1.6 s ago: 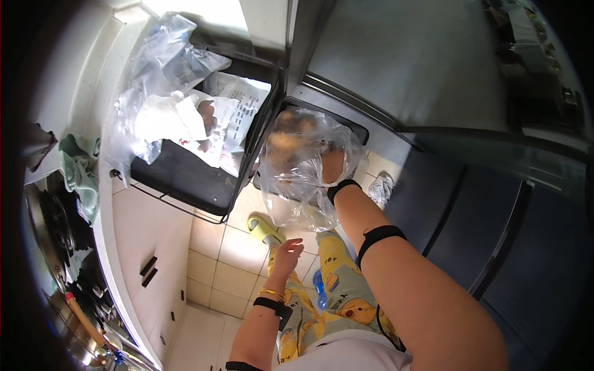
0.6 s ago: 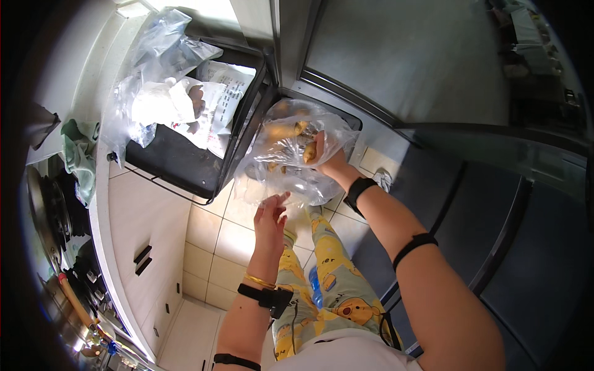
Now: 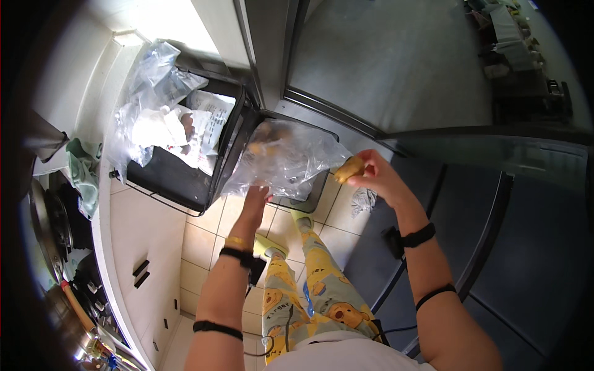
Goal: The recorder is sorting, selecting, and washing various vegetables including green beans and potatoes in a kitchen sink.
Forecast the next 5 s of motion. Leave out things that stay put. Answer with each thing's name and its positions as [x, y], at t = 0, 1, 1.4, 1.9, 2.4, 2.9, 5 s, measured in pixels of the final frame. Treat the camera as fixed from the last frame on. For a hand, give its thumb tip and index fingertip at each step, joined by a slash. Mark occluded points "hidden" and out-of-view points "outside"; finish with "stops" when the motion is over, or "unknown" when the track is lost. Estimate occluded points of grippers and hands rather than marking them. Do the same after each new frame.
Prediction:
clear plastic bag of potatoes: [283, 160] [260, 164] [260, 164] [260, 164] hidden hidden hidden
black swivel rack tray: [297, 169] [290, 167] [254, 175] [220, 205] hidden hidden hidden
small oblong potato: [349, 169] [299, 170] [313, 160] [243, 249] [193, 370] outside hidden
left hand: [267, 185]/[266, 179] [321, 233]/[317, 210] [242, 243]/[229, 223] [248, 332]/[230, 329] outside outside outside
right hand: [351, 181]/[354, 159] [300, 177]/[303, 155] [310, 171]/[320, 153] [249, 263]/[242, 237] outside/[186, 366] outside outside

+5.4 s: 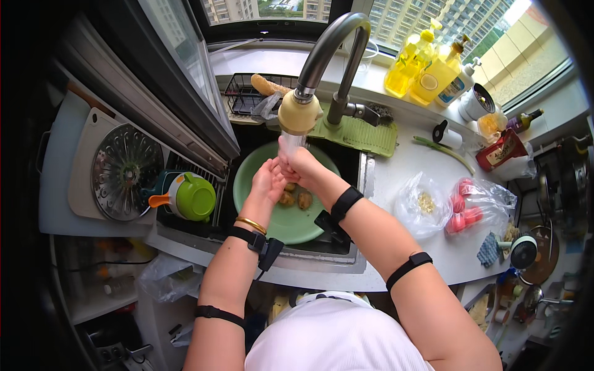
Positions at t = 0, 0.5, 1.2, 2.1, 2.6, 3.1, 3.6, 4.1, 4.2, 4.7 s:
yellow potato with dark spots: [304, 199] [304, 199] [304, 199] [304, 199] [304, 195] [289, 188] [284, 179] [282, 181] [282, 181] [280, 187]
smooth yellow potato: [272, 201] [272, 201] [272, 201] [266, 195] [271, 188] [266, 193] hidden hidden hidden hidden
left hand: [270, 159]/[283, 157] [303, 129]/[319, 140] [269, 227]/[263, 220] [266, 203]/[263, 197] [271, 194]/[267, 185] [288, 178]/[299, 183] [277, 171]/[288, 174] [275, 170]/[287, 174] [274, 170]/[287, 174] [272, 177]/[279, 180]
right hand: [279, 147]/[280, 160] [327, 137]/[322, 159] [376, 113]/[370, 118] [373, 124]/[377, 117] [306, 200]/[315, 191] [293, 177]/[288, 182] [287, 176]/[281, 174] [285, 180]/[280, 169] [286, 183]/[280, 172] [286, 177]/[282, 176]

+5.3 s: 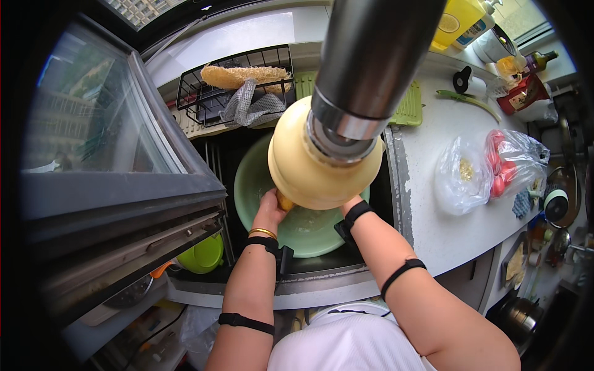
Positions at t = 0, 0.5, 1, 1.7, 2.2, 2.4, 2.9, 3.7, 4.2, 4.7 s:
yellow potato with dark spots: [285, 201] [291, 197] [292, 195] [295, 190] [283, 201] [292, 192] [320, 170] [423, 145] stops
smooth yellow potato: hidden hidden hidden hidden hidden hidden hidden [286, 192] [300, 190] [304, 196]
left hand: [275, 184]/[284, 183] [282, 177]/[289, 175] [278, 170]/[284, 165] [283, 171]/[300, 176] [277, 187]/[286, 189] [282, 182]/[293, 179] [285, 173]/[291, 176] [286, 181]/[293, 187] [289, 169]/[303, 175] [296, 172]/[310, 186]
right hand: [321, 160]/[322, 160] [332, 162]/[332, 165] [286, 175]/[287, 170] [291, 172]/[289, 176] [299, 178]/[293, 186] [305, 168]/[306, 165] [316, 180]/[317, 162] [315, 179]/[321, 177] [295, 170]/[299, 166] [308, 180]/[302, 181]

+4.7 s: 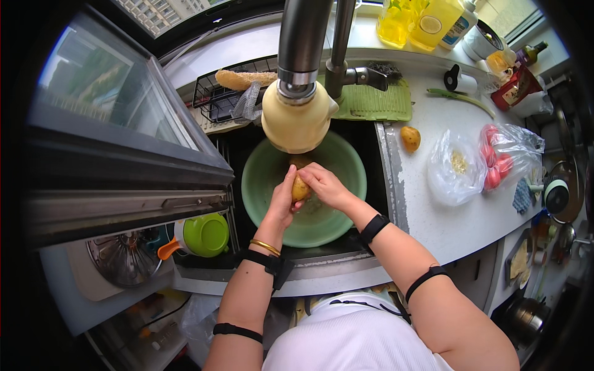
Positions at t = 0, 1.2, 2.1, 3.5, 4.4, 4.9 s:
smooth yellow potato: [300, 187] [276, 198] [284, 174] [319, 174] [421, 176] [421, 176]
small yellow-brown potato: hidden hidden hidden [283, 182] [290, 192] [304, 174]
left hand: [292, 166]/[307, 180] [264, 189]/[279, 187] [271, 164]/[296, 171] [291, 181]/[287, 183] [293, 181]/[293, 188] [294, 165]/[308, 173]
right hand: [303, 173]/[299, 176] [286, 194]/[284, 201] [286, 175]/[280, 167] [319, 189]/[320, 166] [327, 162]/[330, 164] [300, 157]/[292, 166]

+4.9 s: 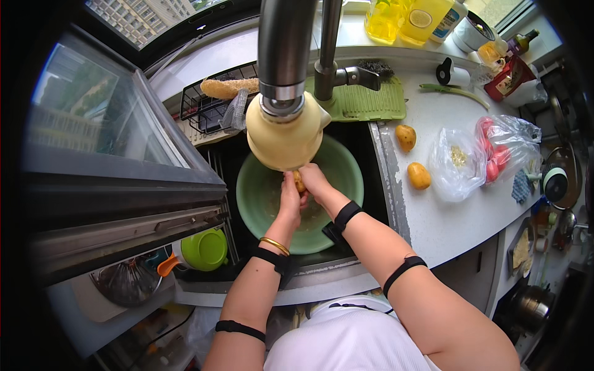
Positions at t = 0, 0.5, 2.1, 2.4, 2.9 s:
small yellow-brown potato: [299, 181] [300, 198] [304, 194] [291, 201] [286, 209]
left hand: [288, 172]/[303, 179] [291, 175]/[301, 177] [274, 227]/[263, 211] [300, 208]/[293, 191] [294, 201]/[288, 198]
right hand: [293, 163]/[286, 173] [298, 173]/[289, 177] [296, 185]/[298, 191] [296, 186]/[294, 189] [301, 180]/[301, 185]

